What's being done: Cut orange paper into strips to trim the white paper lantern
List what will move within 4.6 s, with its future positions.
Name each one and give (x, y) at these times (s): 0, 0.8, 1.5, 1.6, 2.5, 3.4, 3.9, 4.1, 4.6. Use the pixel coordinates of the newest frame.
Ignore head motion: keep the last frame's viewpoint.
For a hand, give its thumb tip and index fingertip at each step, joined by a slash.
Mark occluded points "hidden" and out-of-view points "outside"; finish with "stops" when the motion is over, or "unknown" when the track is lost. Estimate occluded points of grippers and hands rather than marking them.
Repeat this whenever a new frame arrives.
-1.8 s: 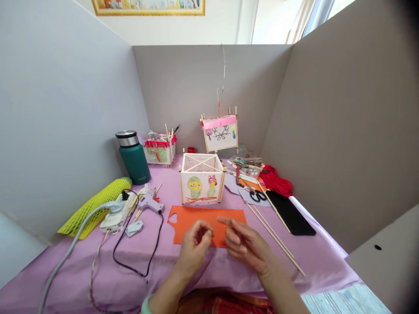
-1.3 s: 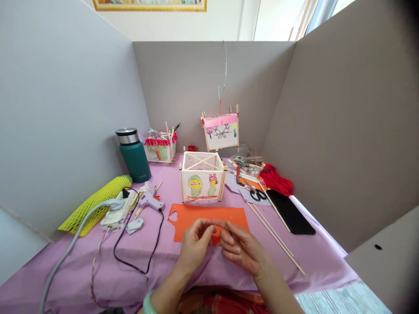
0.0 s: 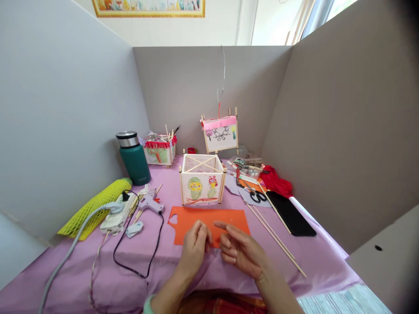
left hand: (206, 225)/(210, 239) (210, 225)/(212, 227) (211, 224)/(211, 231) (211, 224)/(211, 229) (209, 224)/(207, 229) (198, 225)/(198, 232) (112, 234)/(110, 234) (175, 243)/(183, 228) (188, 245)/(191, 236)
right hand: (228, 227)/(217, 223) (221, 230)/(210, 224) (216, 237)/(209, 224) (215, 237)/(209, 224) (216, 236)/(209, 225) (229, 229)/(219, 225) (226, 230)/(216, 228) (234, 230)/(225, 227) (226, 238)/(229, 221)

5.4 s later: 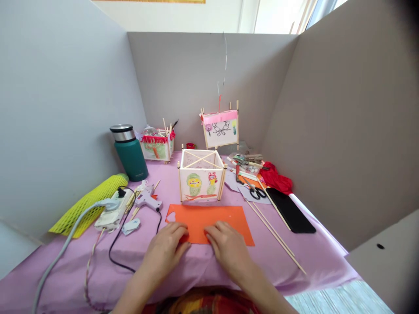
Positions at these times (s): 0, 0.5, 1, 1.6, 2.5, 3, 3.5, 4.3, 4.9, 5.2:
left hand: (186, 241)/(189, 239) (185, 242)/(188, 240) (185, 241)/(188, 239) (186, 241)/(188, 238) (185, 242)/(188, 241) (186, 240)/(189, 239) (188, 240)/(191, 234) (194, 250)/(196, 232) stops
right hand: (210, 234)/(205, 236) (203, 234)/(203, 236) (207, 231)/(208, 233) (246, 221)/(237, 217) (236, 213)/(229, 214) (310, 223)/(309, 224) (329, 248)/(321, 234) (255, 248)/(246, 240) (256, 240)/(253, 245) (265, 246)/(261, 251)

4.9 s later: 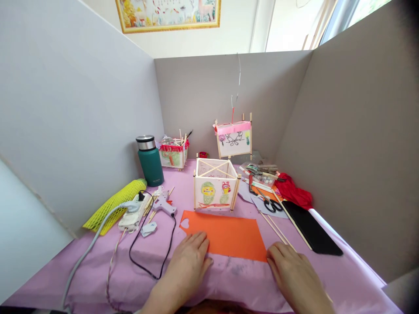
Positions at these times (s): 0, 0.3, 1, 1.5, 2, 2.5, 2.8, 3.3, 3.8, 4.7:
left hand: (209, 257)/(210, 240) (208, 257)/(209, 239) (209, 256)/(209, 240) (208, 255)/(209, 239) (209, 255)/(209, 240) (207, 247)/(210, 242) (206, 245)/(210, 246) (201, 233)/(204, 240) (201, 229)/(203, 234) (194, 229)/(198, 225)
right hand: (273, 256)/(270, 261) (284, 262)/(279, 268) (285, 271)/(274, 270) (279, 261)/(270, 260) (282, 257)/(277, 260) (299, 279)/(300, 291) (243, 257)/(238, 248) (234, 241)/(235, 247) (227, 237)/(231, 243) (227, 234)/(232, 242)

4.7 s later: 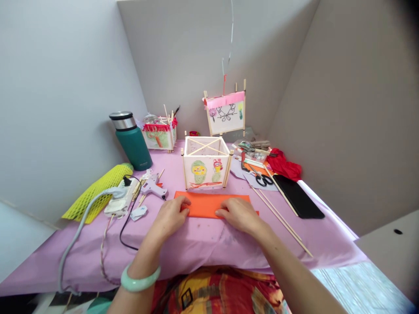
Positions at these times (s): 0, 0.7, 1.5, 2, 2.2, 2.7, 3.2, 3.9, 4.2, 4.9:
left hand: (185, 209)/(190, 205) (223, 231)/(217, 214) (220, 237)/(217, 217) (220, 243)/(225, 222) (218, 240)/(221, 218) (221, 245)/(213, 214) (208, 241)/(188, 210) (213, 232)/(208, 210) (206, 232)/(195, 209) (216, 226)/(213, 207)
right hand: (219, 211)/(224, 217) (215, 209)/(227, 215) (215, 212)/(216, 208) (202, 243)/(206, 209) (203, 241)/(213, 209) (224, 240)/(241, 213) (228, 241)/(244, 216) (224, 241)/(233, 212) (242, 245)/(250, 219) unknown

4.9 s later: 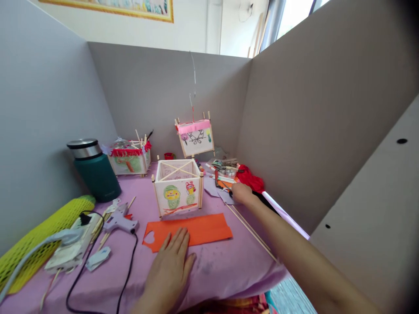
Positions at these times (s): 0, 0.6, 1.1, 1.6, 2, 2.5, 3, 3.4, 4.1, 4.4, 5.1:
white paper lantern with bird and tree drawings: (179, 188) (179, 187) (171, 174) (173, 177) (172, 176) (169, 172) (170, 179) (173, 174) (170, 175) (170, 175) (171, 178)
left hand: (193, 254)/(189, 233) (156, 185)/(152, 178) (149, 169)/(149, 167) (185, 228)/(189, 226) (191, 176)/(187, 169) (171, 168)/(169, 164) (167, 178)/(164, 168) (158, 173)/(157, 169) (150, 166)/(149, 164) (149, 166)/(147, 165) (154, 170)/(147, 161)

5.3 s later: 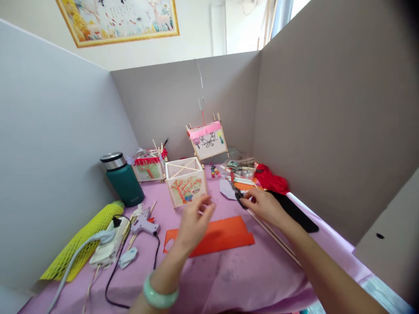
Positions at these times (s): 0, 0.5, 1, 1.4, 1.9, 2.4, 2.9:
black-handled scissors: (239, 196) (251, 228) (272, 239) (262, 252) (224, 251) (227, 256) (227, 255)
pair of long wooden skewers: (276, 238) (276, 238) (276, 238) (276, 238) (269, 231) (271, 235) (269, 237)
left hand: (212, 204)/(212, 197) (251, 249)/(253, 226) (255, 267)/(255, 241) (261, 261)/(261, 248) (228, 242)/(239, 248) (231, 247)/(239, 252) (233, 247)/(240, 254)
right hand: (242, 200)/(246, 204) (254, 240)/(250, 227) (269, 243)/(263, 232) (273, 265)/(257, 241) (278, 238)/(276, 238) (289, 245)/(282, 244) (281, 241)/(278, 246)

